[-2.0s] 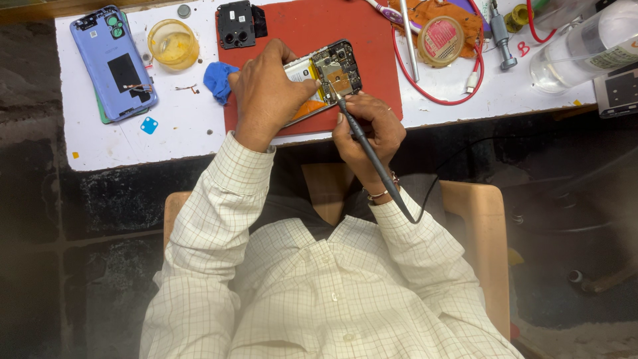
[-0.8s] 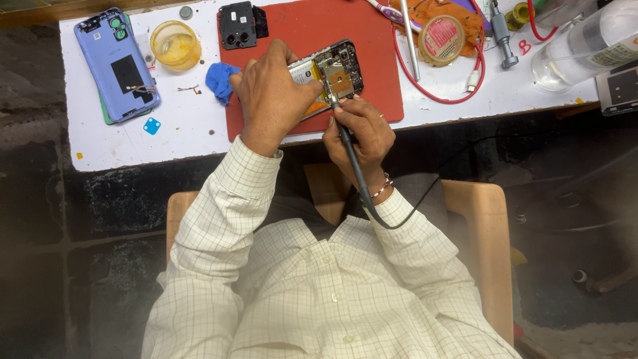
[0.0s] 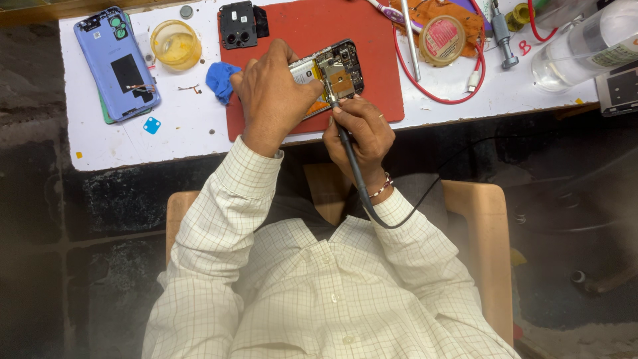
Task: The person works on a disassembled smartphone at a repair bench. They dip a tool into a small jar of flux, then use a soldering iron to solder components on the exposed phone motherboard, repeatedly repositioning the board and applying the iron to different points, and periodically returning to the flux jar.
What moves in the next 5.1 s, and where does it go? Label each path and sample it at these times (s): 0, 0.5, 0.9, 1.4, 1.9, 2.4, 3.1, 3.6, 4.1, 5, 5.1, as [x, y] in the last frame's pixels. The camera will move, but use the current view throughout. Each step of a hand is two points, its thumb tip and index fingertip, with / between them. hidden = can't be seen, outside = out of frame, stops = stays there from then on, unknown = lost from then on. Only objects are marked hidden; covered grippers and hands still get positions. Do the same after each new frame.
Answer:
black corded soldering iron: [351, 155] [350, 155] [363, 153] [382, 141] [378, 147] [368, 147] [403, 131] [396, 133] [396, 136] [352, 153] [352, 153]
right hand: [332, 117]/[336, 111] [333, 116]/[335, 111] [342, 117]/[350, 109] [355, 114]/[361, 104] [347, 114]/[353, 104] [341, 119]/[345, 109] [373, 111]/[374, 100] [370, 118]/[373, 105] [368, 115]/[372, 104] [331, 117]/[342, 108] [332, 117]/[343, 108]

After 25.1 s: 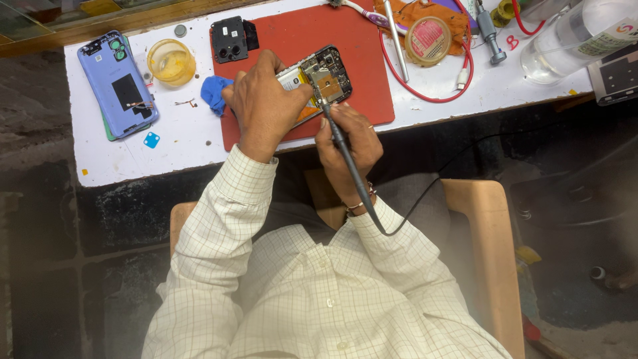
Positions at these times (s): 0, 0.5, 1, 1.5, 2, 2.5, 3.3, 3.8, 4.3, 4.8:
black corded soldering iron: [347, 155] [354, 156] [353, 154] [350, 152] [345, 152] [343, 152] [342, 151] [341, 152] [390, 125] [403, 98]
right hand: [326, 120]/[334, 109] [329, 120]/[338, 109] [330, 120]/[339, 109] [328, 121]/[336, 110] [323, 120]/[331, 109] [321, 121]/[329, 110] [322, 120]/[329, 108] [323, 120]/[328, 108] [359, 98]/[365, 82] [353, 86]/[357, 72]

